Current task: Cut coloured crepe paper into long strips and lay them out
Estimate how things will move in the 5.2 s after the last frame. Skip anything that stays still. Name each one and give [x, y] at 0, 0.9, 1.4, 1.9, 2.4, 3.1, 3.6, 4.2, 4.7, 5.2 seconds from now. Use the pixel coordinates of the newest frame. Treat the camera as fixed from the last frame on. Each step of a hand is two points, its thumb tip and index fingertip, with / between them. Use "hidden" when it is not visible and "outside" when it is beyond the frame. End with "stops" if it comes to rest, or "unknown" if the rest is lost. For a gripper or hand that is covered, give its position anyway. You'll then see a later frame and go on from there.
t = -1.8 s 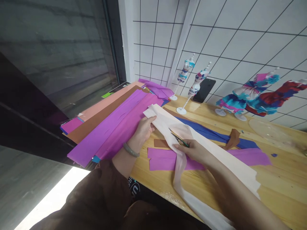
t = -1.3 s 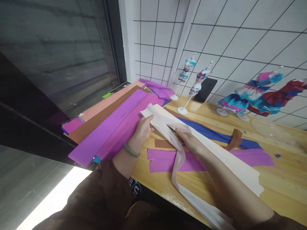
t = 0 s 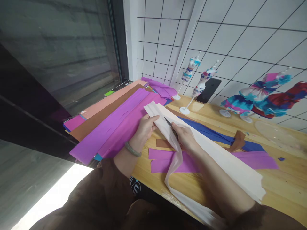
black and yellow thread snips: [169, 124] [169, 124] [168, 123] [166, 120] [162, 117] [161, 117] [161, 116] [165, 129] [162, 124] hidden
cream crepe paper strip: [170, 174] [168, 175] [168, 176] [164, 175] [160, 175] [160, 175] [159, 175] [158, 174] [162, 175] [163, 176]
left hand: [161, 116]/[160, 112] [161, 116]/[160, 112] [161, 116]/[160, 112] [161, 115]/[160, 112] [159, 114]/[159, 112] [159, 114]/[159, 111] [158, 114]/[158, 112] [153, 112]/[152, 109] stops
right hand: [172, 123]/[172, 135] [170, 123]/[170, 135] [171, 123]/[173, 135] [168, 119]/[167, 131] [165, 117]/[164, 130] [164, 118]/[163, 130] [165, 116]/[161, 127] [157, 131]/[159, 137] [162, 126]/[161, 139] unknown

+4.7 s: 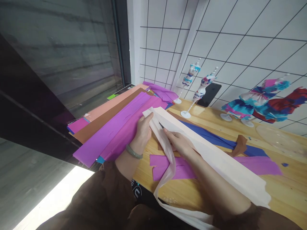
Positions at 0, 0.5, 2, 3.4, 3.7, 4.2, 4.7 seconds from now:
black and yellow thread snips: [163, 128] hidden [159, 121] [150, 114] stops
cream crepe paper strip: [164, 179] [164, 180] [164, 179] [159, 174] stops
wide cream crepe paper sheet: [213, 155] [212, 153] [212, 153] [206, 149] stops
left hand: [155, 113]/[155, 112] [155, 114]/[155, 113] [155, 114]/[155, 111] [147, 114]/[147, 113] stops

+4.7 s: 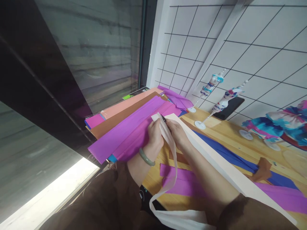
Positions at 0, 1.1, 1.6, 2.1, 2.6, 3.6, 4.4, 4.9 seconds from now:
black and yellow thread snips: [165, 119] [171, 118] [223, 165] hidden outside hidden outside outside
cream crepe paper strip: [170, 185] [158, 188] [157, 192] [166, 194] outside hidden outside outside
wide cream crepe paper sheet: [224, 166] [232, 184] [232, 184] [232, 184] [232, 184] [232, 184] [213, 173] [227, 191]
left hand: [162, 120]/[162, 119] [162, 120]/[164, 120] [162, 120]/[162, 119] [192, 123]/[194, 123] [292, 125]/[302, 124] [211, 154]/[216, 150] [209, 152]/[212, 153] [211, 151]/[210, 154]
right hand: [168, 119]/[163, 126] [173, 115]/[168, 126] unknown

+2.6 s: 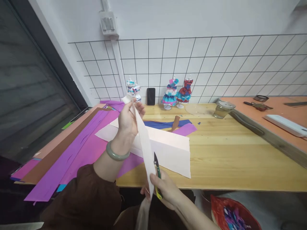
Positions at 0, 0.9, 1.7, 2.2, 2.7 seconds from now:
black and yellow thread snips: [157, 174] hidden [221, 140] stops
cream crepe paper strip: [148, 163] hidden [201, 139] [204, 150] [214, 170]
wide cream crepe paper sheet: [161, 147] [161, 147] [151, 142] [151, 148] [150, 153]
left hand: [133, 102]/[136, 100] [143, 132]/[147, 128] [146, 132]/[149, 131] [138, 131]/[140, 133] [134, 140]/[139, 140]

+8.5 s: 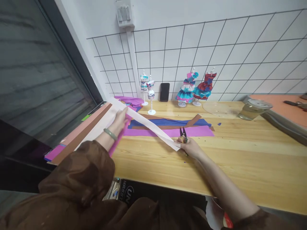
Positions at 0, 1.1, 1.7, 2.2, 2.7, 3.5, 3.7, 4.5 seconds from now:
black and yellow thread snips: [184, 136] [171, 129] [177, 127] [170, 136] stops
cream crepe paper strip: [149, 125] [147, 115] [148, 117] [139, 115] [140, 115] [141, 115] [141, 115] [143, 117]
left hand: [129, 107]/[130, 109] [158, 124]/[159, 120] [161, 126]/[162, 124] [151, 119]/[151, 117] [154, 121]/[152, 115] [154, 122]/[153, 117] [155, 122]/[154, 119] [157, 127]/[158, 122]
right hand: [173, 142]/[182, 143] [166, 130]/[166, 137] [166, 132]/[172, 132] [170, 127]/[164, 137] [166, 130]/[162, 142] [167, 130]/[162, 140] stops

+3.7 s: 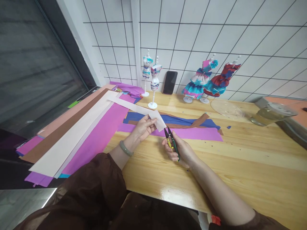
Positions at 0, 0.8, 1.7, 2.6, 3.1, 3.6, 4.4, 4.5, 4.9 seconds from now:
left hand: [157, 120]/[156, 116] [159, 126]/[160, 120] [160, 127]/[162, 119] [159, 124]/[162, 118] [159, 123]/[161, 118] [161, 125]/[163, 119] [162, 126]/[164, 120] [162, 126]/[164, 120] [163, 129]/[165, 121]

